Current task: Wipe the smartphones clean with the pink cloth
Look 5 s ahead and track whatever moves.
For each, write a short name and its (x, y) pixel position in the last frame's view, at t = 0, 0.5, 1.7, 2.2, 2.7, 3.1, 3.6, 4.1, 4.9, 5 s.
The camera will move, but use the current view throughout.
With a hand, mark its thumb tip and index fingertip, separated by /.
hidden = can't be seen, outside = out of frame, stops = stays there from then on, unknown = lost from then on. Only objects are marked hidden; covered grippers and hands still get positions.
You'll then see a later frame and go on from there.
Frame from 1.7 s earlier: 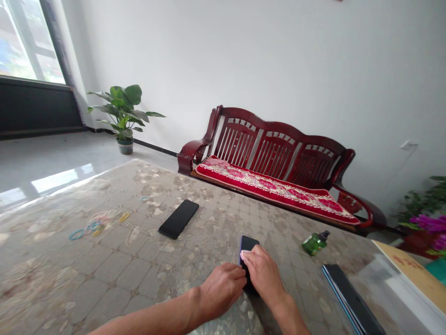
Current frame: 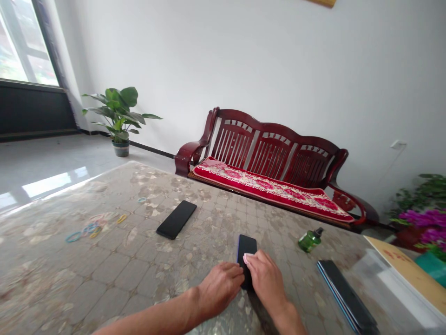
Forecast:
blue-purple smartphone: (246, 262) (246, 262) (246, 260) (248, 261) (246, 263) (248, 256) (243, 256) (251, 270) (248, 263) (248, 263)
small pink cloth: (247, 258) (250, 253) (241, 256) (265, 245) (268, 243) (267, 243) (266, 244) (255, 243) (250, 244) (251, 247)
left hand: (240, 287)/(241, 290) (239, 288)/(244, 288) (240, 283)/(241, 286) (234, 279)/(239, 286) (235, 260)/(257, 256) (232, 257)/(243, 241) (237, 280)/(238, 253) (241, 293)/(245, 287) (243, 289)/(243, 284) (243, 288)/(244, 282)
right hand: (249, 258)/(244, 263) (253, 254)/(248, 258) (242, 257)/(237, 263) (268, 244)/(263, 241) (270, 243)/(266, 239) (270, 243)/(266, 239) (269, 243)/(264, 239) (257, 245)/(251, 243) (252, 245)/(247, 244) (252, 247)/(247, 247)

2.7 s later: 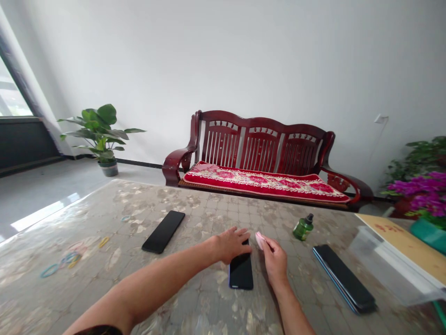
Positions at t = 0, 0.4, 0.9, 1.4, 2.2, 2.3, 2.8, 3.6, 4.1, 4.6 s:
small pink cloth: (260, 239) (260, 239) (259, 240) (247, 241) (242, 243) (244, 246) (243, 249) (242, 243) (240, 240) (236, 239)
left hand: (230, 262)/(251, 253) (226, 260)/(236, 241) (233, 282)/(232, 254) (237, 295)/(241, 288) (239, 291)/(240, 285) (239, 290)/(240, 283) (238, 286)/(239, 281) (237, 285)/(240, 282) (238, 291)/(239, 291) (240, 291)/(237, 295)
right hand: (262, 238)/(258, 235) (262, 239)/(259, 235) (261, 239)/(257, 235) (249, 242)/(244, 242) (245, 244)/(241, 243) (245, 246)/(240, 247) (245, 248)/(240, 251) (245, 243)/(241, 248) (242, 241)/(239, 247) (238, 239)/(235, 243)

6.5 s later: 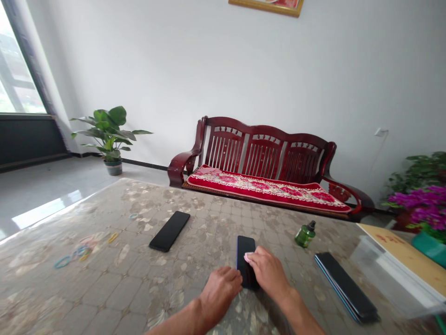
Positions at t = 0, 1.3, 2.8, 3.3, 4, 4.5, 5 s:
blue-purple smartphone: (247, 262) (246, 261) (244, 257) (245, 256) (242, 253) (240, 255) (241, 257)
small pink cloth: (248, 257) (243, 247) (245, 260) (246, 258) (245, 260) (256, 238) (258, 240)
left hand: (241, 283)/(237, 290) (242, 284)/(237, 288) (238, 278)/(236, 284) (230, 269)/(237, 252) (239, 255)/(237, 255) (232, 249)/(236, 249) (233, 254)/(236, 258)
right hand: (249, 255)/(245, 262) (245, 245)/(241, 251) (247, 258)/(245, 268) (246, 255)/(243, 258) (245, 260)/(241, 261) (259, 240)/(253, 238) (261, 244)/(255, 245)

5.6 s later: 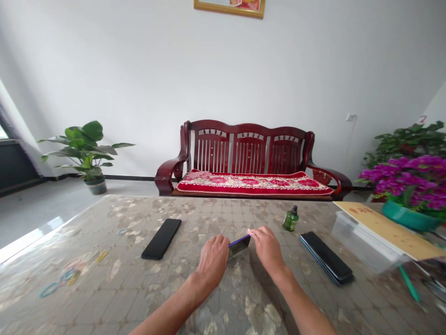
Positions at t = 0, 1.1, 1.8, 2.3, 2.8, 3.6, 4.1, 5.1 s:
blue-purple smartphone: (235, 248) (236, 238) (230, 240) (229, 243) (231, 243) (237, 239) (226, 247) (227, 249)
small pink cloth: (250, 233) (249, 226) (239, 225) (244, 232) (246, 231) (244, 228) (240, 235) (242, 234)
left hand: (225, 249)/(227, 249) (230, 234)/(233, 233) (221, 232)/(227, 223) (221, 232)/(221, 226) (226, 229)/(228, 227) (229, 232)/(231, 234) (215, 251)/(217, 254) (214, 255)/(215, 259)
right hand: (253, 232)/(248, 233) (251, 226)/(247, 224) (242, 228)/(236, 225) (244, 229)/(240, 227) (247, 231)/(244, 227) (246, 230)/(241, 228) (242, 239)/(237, 236) (244, 237)/(239, 236)

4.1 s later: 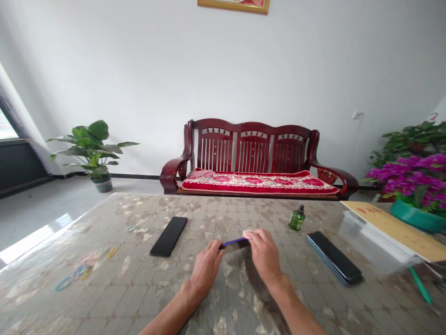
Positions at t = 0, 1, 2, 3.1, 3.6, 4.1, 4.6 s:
blue-purple smartphone: (233, 245) (234, 247) (238, 243) (242, 241) (244, 242) (242, 244) (235, 245)
small pink cloth: (247, 234) (249, 232) (226, 241) (255, 229) (262, 233) (249, 222) (235, 222)
left hand: (222, 249)/(224, 252) (221, 253)/(222, 257) (222, 253)/(223, 255) (240, 244)/(237, 247) (235, 244)/(235, 248) (231, 247)/(235, 246) (229, 241)/(234, 239)
right hand: (249, 237)/(244, 235) (251, 236)/(245, 234) (230, 245)/(225, 243) (258, 231)/(252, 229) (262, 230)/(259, 228) (251, 221)/(248, 218) (237, 221)/(234, 219)

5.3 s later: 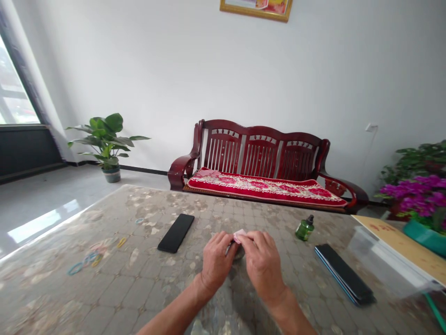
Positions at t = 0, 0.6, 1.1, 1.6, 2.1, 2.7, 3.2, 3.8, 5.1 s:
blue-purple smartphone: (236, 249) (241, 245) (245, 255) (245, 261) (244, 261) (243, 262) (243, 261) (244, 260) (244, 258)
small pink cloth: (239, 234) (251, 231) (260, 253) (251, 270) (249, 268) (249, 268) (246, 242) (245, 243) (239, 235)
left hand: (236, 240)/(236, 244) (236, 238)/(237, 241) (240, 265)/(243, 262) (240, 283)/(242, 282) (241, 287)/(243, 283) (238, 290)/(240, 287) (238, 286)/(242, 282) (237, 288)/(242, 280) (238, 283)/(241, 281)
right hand: (246, 242)/(238, 236) (255, 237)/(248, 231) (264, 252)/(257, 252) (255, 270)/(248, 272) (253, 273)/(246, 272) (253, 272)/(245, 273) (249, 245)/(243, 246) (249, 245)/(242, 247) (244, 237)/(238, 239)

